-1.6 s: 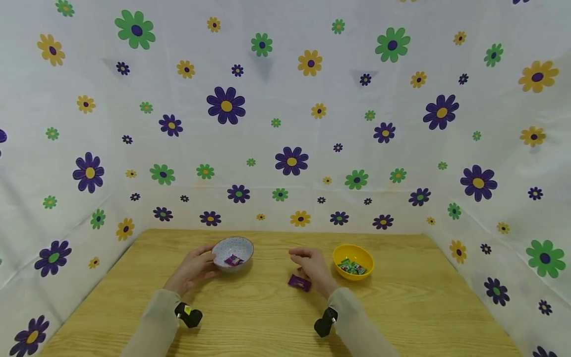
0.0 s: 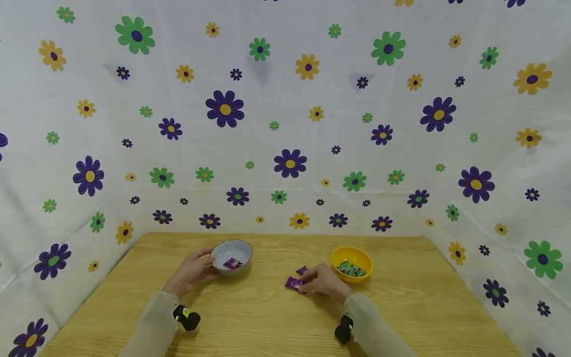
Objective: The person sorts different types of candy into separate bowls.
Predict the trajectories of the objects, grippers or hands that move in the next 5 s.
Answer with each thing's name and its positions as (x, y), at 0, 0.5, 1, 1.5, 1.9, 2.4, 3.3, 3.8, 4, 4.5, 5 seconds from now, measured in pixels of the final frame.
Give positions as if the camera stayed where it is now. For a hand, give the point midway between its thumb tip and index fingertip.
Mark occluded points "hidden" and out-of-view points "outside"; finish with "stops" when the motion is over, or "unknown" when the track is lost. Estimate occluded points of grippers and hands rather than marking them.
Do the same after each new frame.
purple wrapped candy: (295, 285) (296, 285) (295, 284) (290, 279) (281, 273) (268, 268) (244, 252) (232, 262) stops
right hand: (289, 278) (292, 280) (292, 280) (286, 277) (277, 272) (265, 267) (241, 252) (240, 252) (244, 252) (251, 253) (257, 253)

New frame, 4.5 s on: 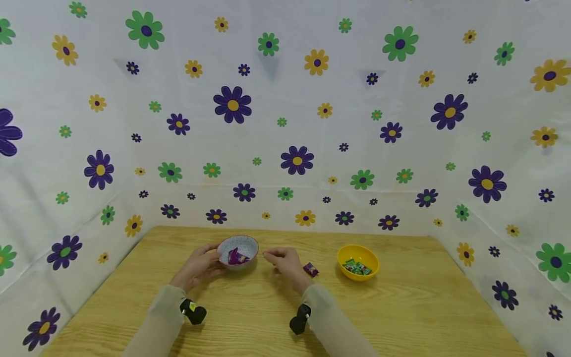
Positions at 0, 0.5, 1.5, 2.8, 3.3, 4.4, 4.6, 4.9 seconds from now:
purple wrapped candy: (310, 270) (310, 270) (310, 270) (303, 271) (303, 273) (292, 264) (289, 262) (281, 260)
right hand: (257, 249) (263, 250) (295, 248) (298, 265) (296, 265) (285, 258) (282, 257) (274, 255)

